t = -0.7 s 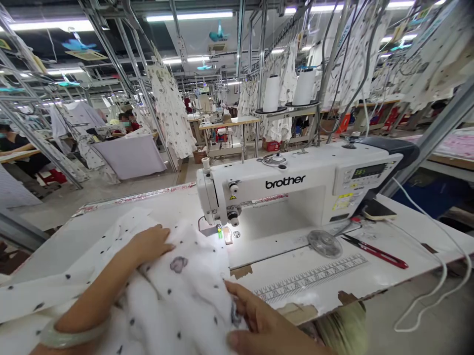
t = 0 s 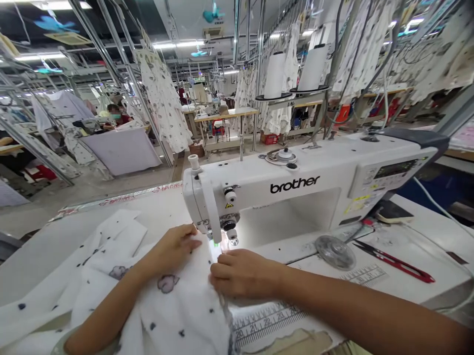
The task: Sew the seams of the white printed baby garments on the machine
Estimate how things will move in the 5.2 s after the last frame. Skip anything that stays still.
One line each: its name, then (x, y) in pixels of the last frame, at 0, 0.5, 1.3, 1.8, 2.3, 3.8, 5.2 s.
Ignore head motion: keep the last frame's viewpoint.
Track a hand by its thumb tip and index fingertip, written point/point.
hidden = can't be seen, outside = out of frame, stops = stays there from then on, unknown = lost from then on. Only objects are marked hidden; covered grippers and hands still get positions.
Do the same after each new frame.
white printed baby garment: (152, 301) (154, 285) (148, 280) (146, 283) (145, 285) (150, 287) (151, 279)
left hand: (199, 239)/(200, 242) (208, 247)/(206, 248) (208, 252)/(205, 255) (207, 252)/(205, 255) (207, 249)/(209, 252) (200, 286)/(207, 292) (218, 305)/(223, 267)
right hand: (218, 280)/(217, 279) (224, 281)/(227, 280) (224, 285)/(220, 272) (225, 282)/(218, 270) (225, 279)/(219, 265) (236, 323)/(237, 299) (233, 319)/(240, 317)

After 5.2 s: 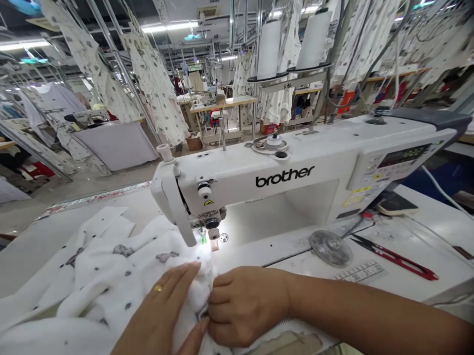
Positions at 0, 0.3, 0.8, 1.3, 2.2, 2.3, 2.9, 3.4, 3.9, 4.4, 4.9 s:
white printed baby garment: (122, 286) (121, 287) (117, 288) (122, 286) (121, 284) (120, 284) (130, 281) (132, 277) (117, 291) (101, 322) (84, 314)
left hand: (199, 310)/(204, 270) (175, 268)/(185, 269) (192, 270)/(190, 264) (182, 278)/(197, 265) (189, 274)/(212, 263) (188, 271)/(210, 262) (194, 268)/(208, 262) (196, 282)/(216, 264) (200, 268)/(209, 248) (186, 327)/(186, 283) outside/(133, 309)
right hand: (214, 326)/(223, 322) (220, 332)/(225, 321) (207, 275)/(209, 280) (216, 288)/(213, 291) (216, 271)/(216, 265) (216, 274)/(216, 268) (219, 279)/(221, 277) (218, 268)/(212, 261) (214, 256)/(214, 249) outside outside

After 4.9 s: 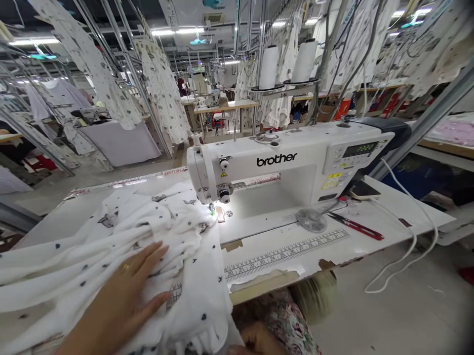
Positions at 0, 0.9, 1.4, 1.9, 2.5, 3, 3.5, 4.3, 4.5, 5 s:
white printed baby garment: (133, 251) (141, 270) (147, 268) (145, 259) (147, 240) (154, 230) (154, 230) (152, 227) (153, 228) (157, 227)
right hand: (230, 350)/(226, 350) (225, 336)/(220, 339) (232, 327)/(215, 333) (225, 317)/(220, 309) (242, 313)/(246, 310) (246, 295)/(249, 286) (247, 297)/(249, 284) (236, 282)/(234, 279) (237, 287)/(240, 283) (232, 286)/(240, 283)

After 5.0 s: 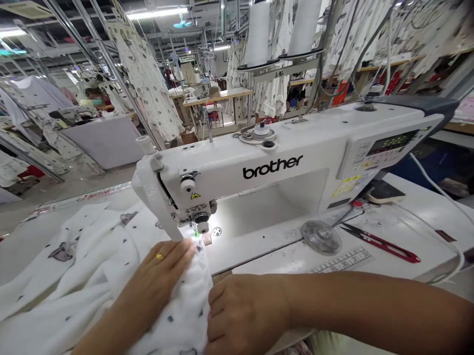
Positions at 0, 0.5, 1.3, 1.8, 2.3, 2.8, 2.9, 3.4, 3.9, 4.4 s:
white printed baby garment: (104, 276) (99, 275) (100, 275) (98, 280) (98, 274) (95, 270) (95, 271) (89, 279) (80, 285) (98, 275)
left hand: (172, 264)/(195, 246) (174, 255)/(199, 245) (163, 254)/(170, 255) (193, 272)/(204, 250) (185, 250)/(196, 247) (180, 248)/(195, 244) (180, 243)/(193, 241) (187, 273)/(192, 268) (171, 258)/(169, 269) (194, 269)/(192, 259)
right hand: (215, 354)/(226, 350) (214, 325)/(221, 326) (207, 307)/(218, 306) (207, 304)/(220, 305) (203, 275)/(213, 282) (203, 264)/(211, 272) (204, 261)/(211, 269) (208, 257)/(203, 255) (205, 266)/(212, 267) (213, 272)/(209, 272)

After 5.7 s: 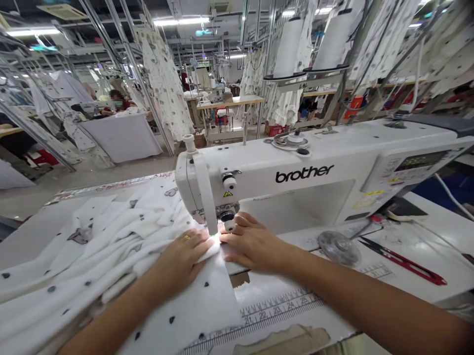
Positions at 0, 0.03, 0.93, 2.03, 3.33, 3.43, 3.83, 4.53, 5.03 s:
white printed baby garment: (115, 254) (116, 254) (123, 255) (123, 254) (125, 253) (126, 251) (124, 249) (118, 246) (118, 246)
left hand: (204, 253)/(217, 245) (205, 253)/(217, 245) (209, 251)/(210, 245) (204, 258)/(217, 252) (202, 265)/(203, 267) (212, 275)/(209, 272) (200, 270)/(221, 260) (208, 258)/(218, 261) (203, 257)/(213, 261)
right hand: (224, 258)/(219, 241) (224, 257)/(220, 243) (223, 257)/(221, 252) (222, 255)/(217, 249) (233, 287)/(230, 288) (234, 288)/(232, 290) (236, 291)/(240, 294) (232, 301)/(231, 295) (230, 289)/(219, 283)

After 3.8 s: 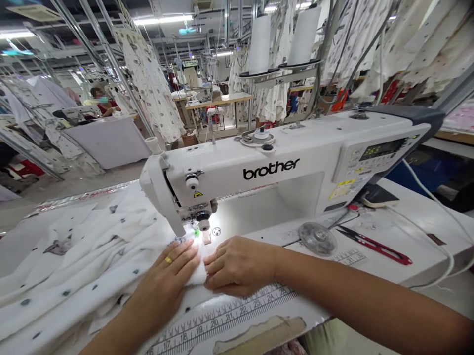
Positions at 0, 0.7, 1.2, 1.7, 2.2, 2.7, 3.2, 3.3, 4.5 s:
white printed baby garment: (96, 258) (91, 256) (91, 256) (91, 255) (93, 253) (90, 254) (88, 253) (88, 255) (85, 255)
left hand: (182, 272)/(203, 260) (190, 260)/(200, 262) (185, 259)/(195, 262) (191, 260)/(200, 259) (195, 263)/(202, 268) (193, 267)/(204, 264) (188, 258)/(201, 252) (187, 258)/(200, 250) (178, 252)/(195, 238)
right hand: (215, 289)/(221, 291) (211, 300)/(212, 294) (210, 288)/(200, 283) (209, 280)/(208, 275) (212, 283)/(208, 276) (210, 261)/(200, 251) (207, 263)/(201, 251) (207, 266)/(202, 254) (205, 260)/(202, 237)

